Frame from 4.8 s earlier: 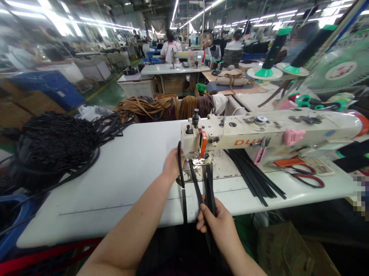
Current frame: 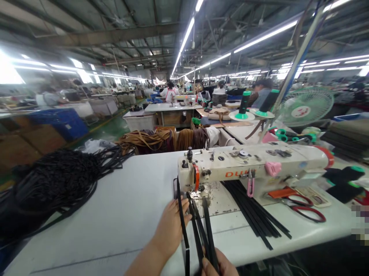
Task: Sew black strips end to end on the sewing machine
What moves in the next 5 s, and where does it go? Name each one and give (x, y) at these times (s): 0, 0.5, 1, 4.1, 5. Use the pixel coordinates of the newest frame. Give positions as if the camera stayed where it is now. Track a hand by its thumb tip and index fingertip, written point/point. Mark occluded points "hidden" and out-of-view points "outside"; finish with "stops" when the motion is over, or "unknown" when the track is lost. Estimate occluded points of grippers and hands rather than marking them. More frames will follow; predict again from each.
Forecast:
small bunch of black strips: hidden hidden (215, 243) (205, 237) (208, 235)
long chain of joined black strips: (184, 228) (185, 222) (184, 227) (181, 226) (183, 221)
left hand: (188, 213)/(193, 202) (188, 213)/(193, 200) (188, 213)/(191, 202) (187, 181)/(185, 175) (188, 211)/(192, 202)

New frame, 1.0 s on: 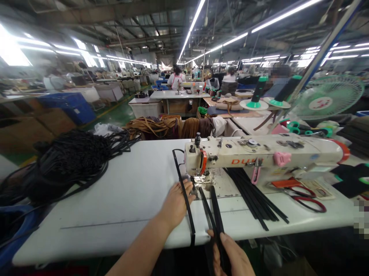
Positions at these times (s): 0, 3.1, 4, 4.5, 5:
small bunch of black strips: (216, 221) (208, 215) (209, 214) (219, 220) (219, 223)
left hand: (192, 194)/(195, 186) (192, 166)/(191, 161) (192, 193)/(196, 185) stops
right hand: (222, 229)/(209, 234) (199, 216)/(200, 220) (202, 220)/(202, 219) (219, 224)/(209, 224) (215, 227)/(214, 238)

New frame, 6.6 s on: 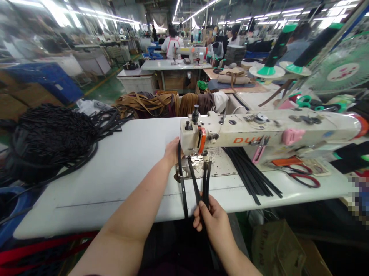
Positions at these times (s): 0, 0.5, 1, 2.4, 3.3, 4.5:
small bunch of black strips: (204, 193) (203, 191) (204, 191) (210, 199) (209, 200) (200, 194)
right hand: (198, 197)/(198, 195) (196, 194)/(197, 192) (197, 194)/(198, 191) (210, 206)/(203, 209) (206, 206)/(201, 206) (196, 195)/(196, 194)

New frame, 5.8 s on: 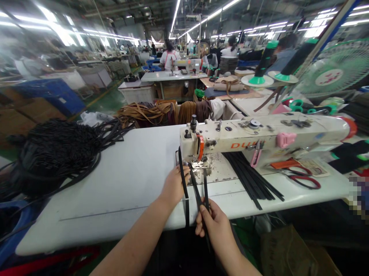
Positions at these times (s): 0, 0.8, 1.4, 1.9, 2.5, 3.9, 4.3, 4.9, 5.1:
small bunch of black strips: (204, 199) (214, 198) (209, 199) (208, 197) (204, 196) (195, 184) (195, 182) (196, 197) (195, 191)
large bundle of black strips: (250, 178) (250, 178) (250, 178) (250, 178) (250, 178) (250, 178) (250, 178) (246, 171) (244, 170)
left hand: (189, 174)/(193, 171) (193, 185)/(193, 174) (193, 184)/(194, 174) (191, 179)/(193, 171) (183, 170)/(189, 167) (186, 155)/(188, 155) (184, 155)/(187, 157) (190, 179)/(192, 173) (190, 179)/(193, 172)
right hand: (199, 201)/(198, 201) (214, 206)/(210, 206) (211, 207)/(207, 211) (211, 206)/(206, 207) (208, 204)/(204, 196) (200, 195)/(198, 185) (200, 196)/(199, 184) (239, 175)/(254, 169) (240, 178)/(253, 172)

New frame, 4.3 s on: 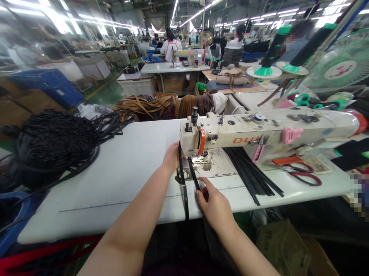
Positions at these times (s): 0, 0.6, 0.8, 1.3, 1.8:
small bunch of black strips: (194, 177) (196, 192) (195, 186) (193, 172) hidden
large bundle of black strips: (250, 173) (247, 167) (245, 166) (239, 166) (237, 163)
left hand: (185, 150)/(187, 151) (189, 174)/(192, 168) stops
right hand: (199, 190)/(199, 178) (240, 171)/(255, 165) (241, 173)/(254, 168) (243, 175)/(248, 173) (240, 174)/(246, 174)

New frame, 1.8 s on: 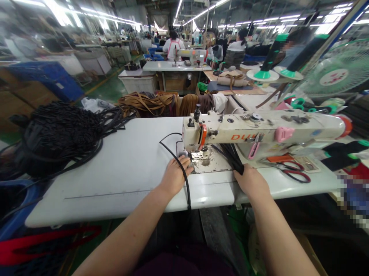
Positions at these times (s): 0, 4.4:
large bundle of black strips: (234, 159) (215, 191)
right hand: (236, 170)/(242, 170) (202, 203)/(204, 211)

